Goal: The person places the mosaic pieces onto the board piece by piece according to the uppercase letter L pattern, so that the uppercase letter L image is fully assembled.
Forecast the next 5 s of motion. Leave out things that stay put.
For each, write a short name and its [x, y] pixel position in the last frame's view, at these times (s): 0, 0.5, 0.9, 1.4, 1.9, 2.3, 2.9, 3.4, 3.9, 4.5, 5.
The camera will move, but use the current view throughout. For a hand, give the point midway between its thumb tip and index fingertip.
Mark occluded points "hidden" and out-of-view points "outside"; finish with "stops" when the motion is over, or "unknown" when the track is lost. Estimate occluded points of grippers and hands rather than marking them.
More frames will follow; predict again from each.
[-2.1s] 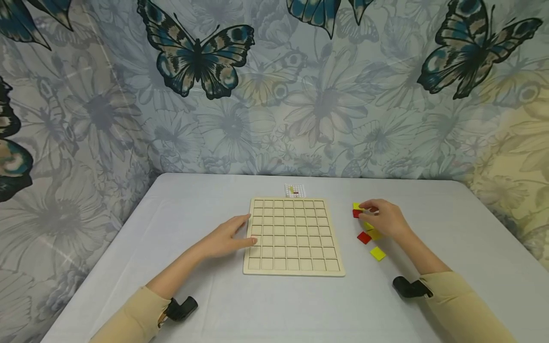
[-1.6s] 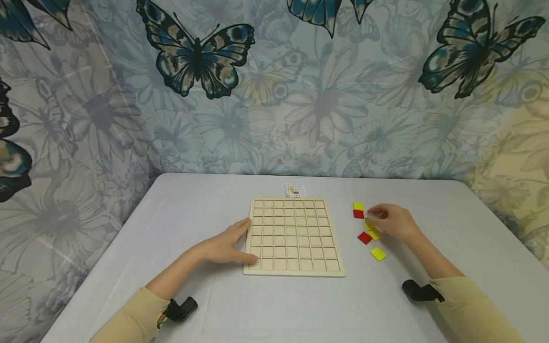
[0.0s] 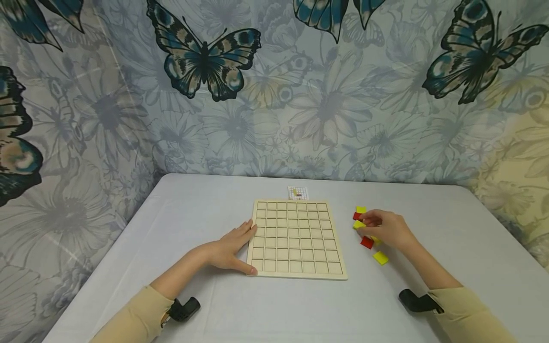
yellow square mosaic tile: [359, 225] [340, 218] [320, 216] [299, 214] [284, 212] stops
right hand: [368, 226] [348, 219] [329, 217] [308, 217] [294, 215] [289, 215] [290, 216] [290, 215] [291, 212] [312, 199] [330, 196]

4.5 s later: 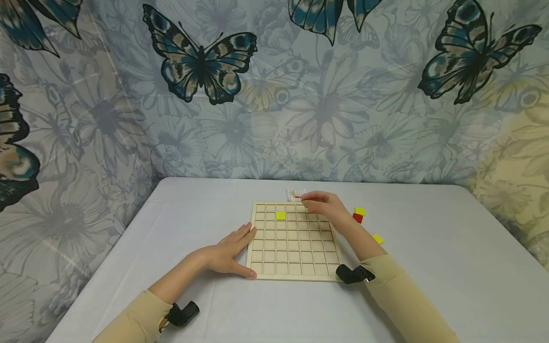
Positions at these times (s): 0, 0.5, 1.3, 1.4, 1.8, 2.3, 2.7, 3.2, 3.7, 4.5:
right hand: [310, 200] [328, 197] [360, 195] [365, 197] [369, 205] [369, 210] [370, 212] [370, 212] [370, 212] [363, 210]

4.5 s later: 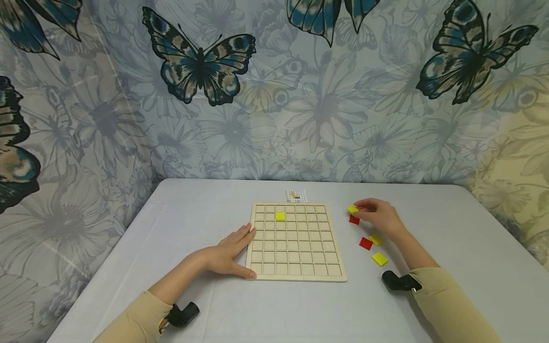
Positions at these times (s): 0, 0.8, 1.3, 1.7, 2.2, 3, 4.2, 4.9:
yellow square mosaic tile: [353, 209] [326, 215] [312, 222] [300, 225] [287, 228] [280, 225] stops
right hand: [362, 210] [336, 215] [322, 221] [309, 226] [295, 230] [288, 227] [288, 227] [295, 223]

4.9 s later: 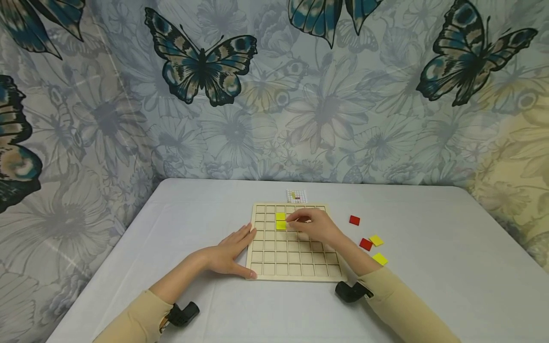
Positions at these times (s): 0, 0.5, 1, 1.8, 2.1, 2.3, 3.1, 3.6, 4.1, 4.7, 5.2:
yellow square mosaic tile: [376, 240] [376, 240] [376, 240] [376, 240] [376, 240] [375, 238] [372, 235] [371, 236] [371, 235] [363, 229] [347, 229]
right hand: [295, 223] [311, 222] [333, 218] [369, 221] [378, 231] [381, 238] [379, 238] [379, 238] [379, 237] [371, 230] [355, 230]

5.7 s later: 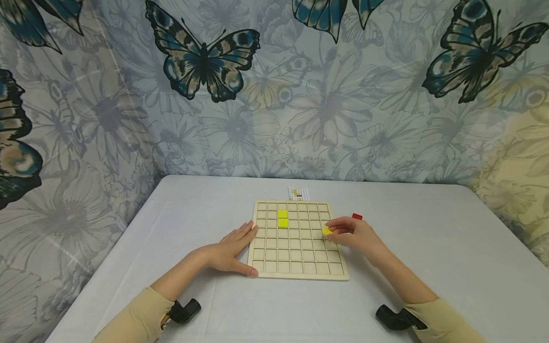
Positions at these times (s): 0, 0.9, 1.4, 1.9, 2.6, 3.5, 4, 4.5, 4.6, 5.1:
yellow square mosaic tile: [327, 232] [297, 236] [286, 233] stops
right hand: [335, 232] [304, 240] [293, 237] [290, 236] [290, 236] [302, 228] [316, 232] [335, 234] [340, 234] [362, 239]

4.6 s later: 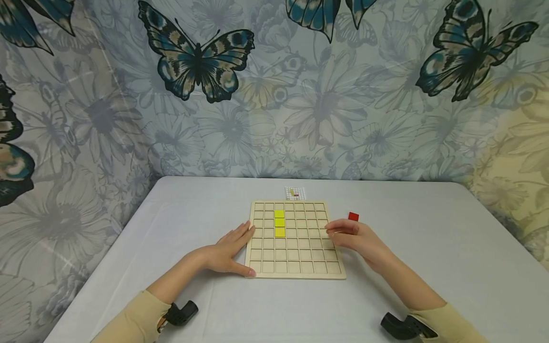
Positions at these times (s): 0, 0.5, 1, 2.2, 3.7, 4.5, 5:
yellow square mosaic tile: [379, 256] [379, 256] [379, 256] [362, 255] [329, 244] [306, 247] [293, 246]
right hand: [336, 233] [358, 237] [378, 251] [367, 259] [338, 245] [313, 247] [301, 250]

